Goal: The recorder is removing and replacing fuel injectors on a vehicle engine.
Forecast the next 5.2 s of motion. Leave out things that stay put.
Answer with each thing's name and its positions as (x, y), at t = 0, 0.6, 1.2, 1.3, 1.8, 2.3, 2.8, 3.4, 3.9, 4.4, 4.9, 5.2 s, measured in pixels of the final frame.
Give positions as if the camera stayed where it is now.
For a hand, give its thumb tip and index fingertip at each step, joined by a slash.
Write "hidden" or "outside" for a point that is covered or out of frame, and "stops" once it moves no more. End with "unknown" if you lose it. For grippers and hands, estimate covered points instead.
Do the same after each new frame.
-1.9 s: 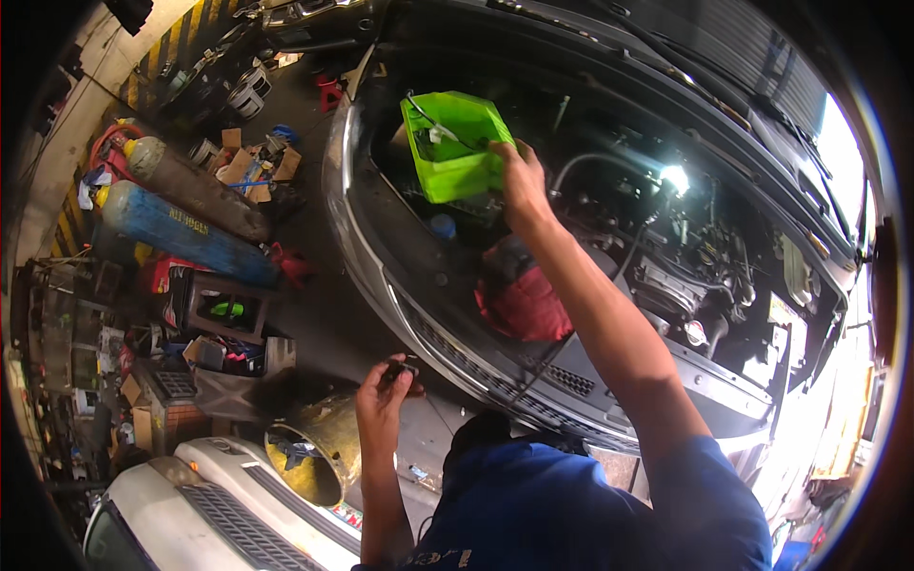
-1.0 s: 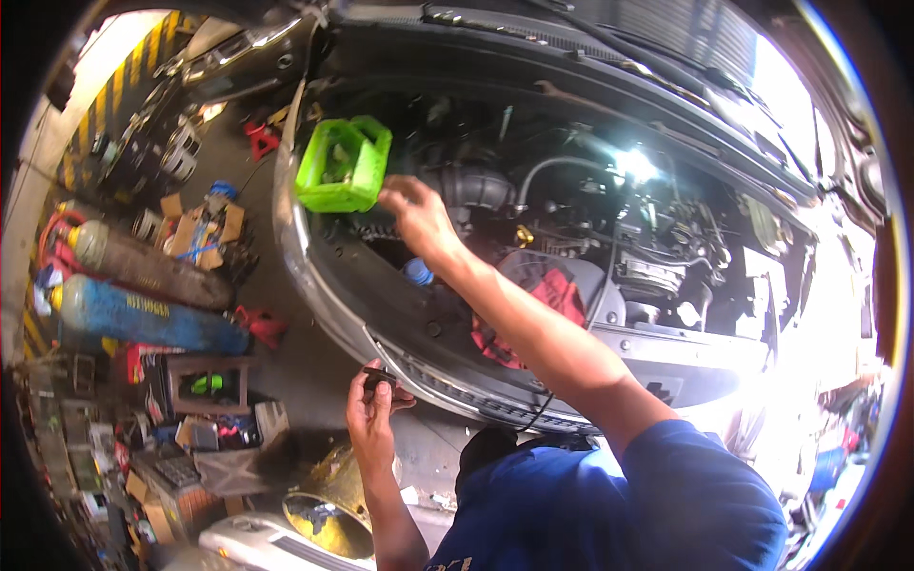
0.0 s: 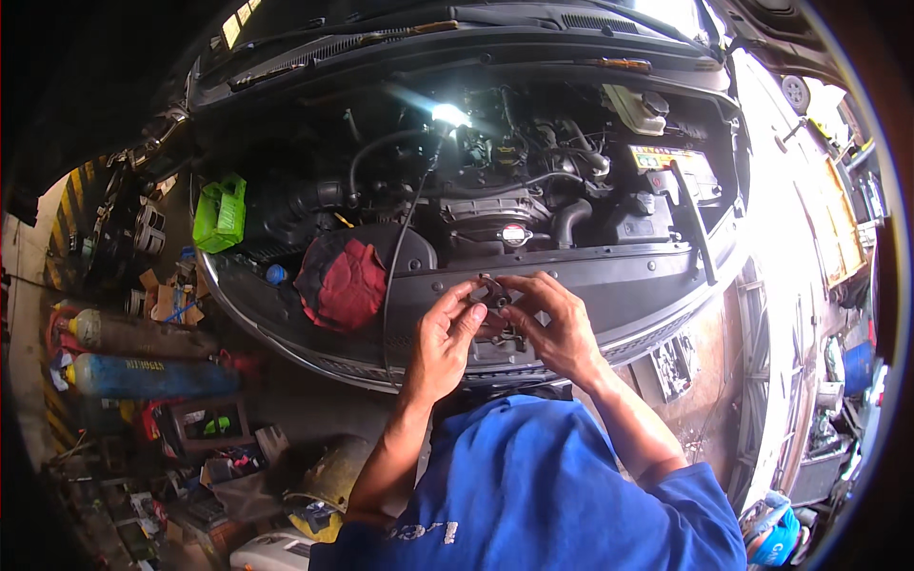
small dark metal injector clamp: (490, 293) (497, 281) (491, 267) (487, 266) (489, 263) (471, 174) (473, 149) hidden hidden hidden hidden hidden
long dark bolt: hidden (509, 290) (515, 287) (526, 287) (616, 236) (638, 226) (634, 232) stops
left hand: (482, 306)/(487, 279) (502, 298)/(494, 274) (486, 273)/(483, 257) (480, 271)/(481, 253) (493, 270)/(486, 245) (477, 167)/(473, 160) (482, 145)/(469, 139) (464, 150)/(462, 138) (453, 149)/(454, 141) (463, 145)/(455, 142) stops
right hand: (506, 314)/(501, 279) (514, 305)/(519, 283) (526, 302)/(532, 290) (534, 300)/(543, 291) (623, 246)/(629, 238) (645, 234)/(648, 229) (637, 243)/(645, 235) stops

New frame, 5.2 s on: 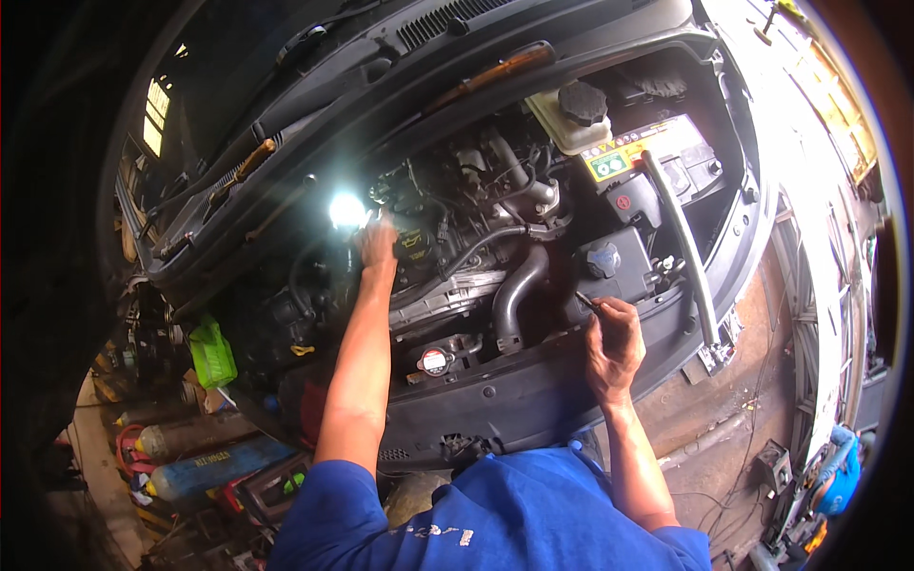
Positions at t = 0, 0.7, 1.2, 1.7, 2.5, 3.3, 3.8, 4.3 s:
long dark bolt: (587, 301) (588, 302) (587, 301) (598, 298) (407, 183) hidden hidden hidden
left hand: (388, 214)/(383, 209) (392, 224)/(391, 218) (390, 220)/(389, 214) (355, 255)/(347, 250) (357, 246)/(345, 237) stops
right hand: (595, 318)/(603, 307) (593, 316)/(605, 308) (592, 318)/(604, 310) (605, 313)/(612, 304) (411, 194)/(406, 171) (404, 197)/(410, 190) (398, 197)/(412, 194) (405, 200)/(408, 190)

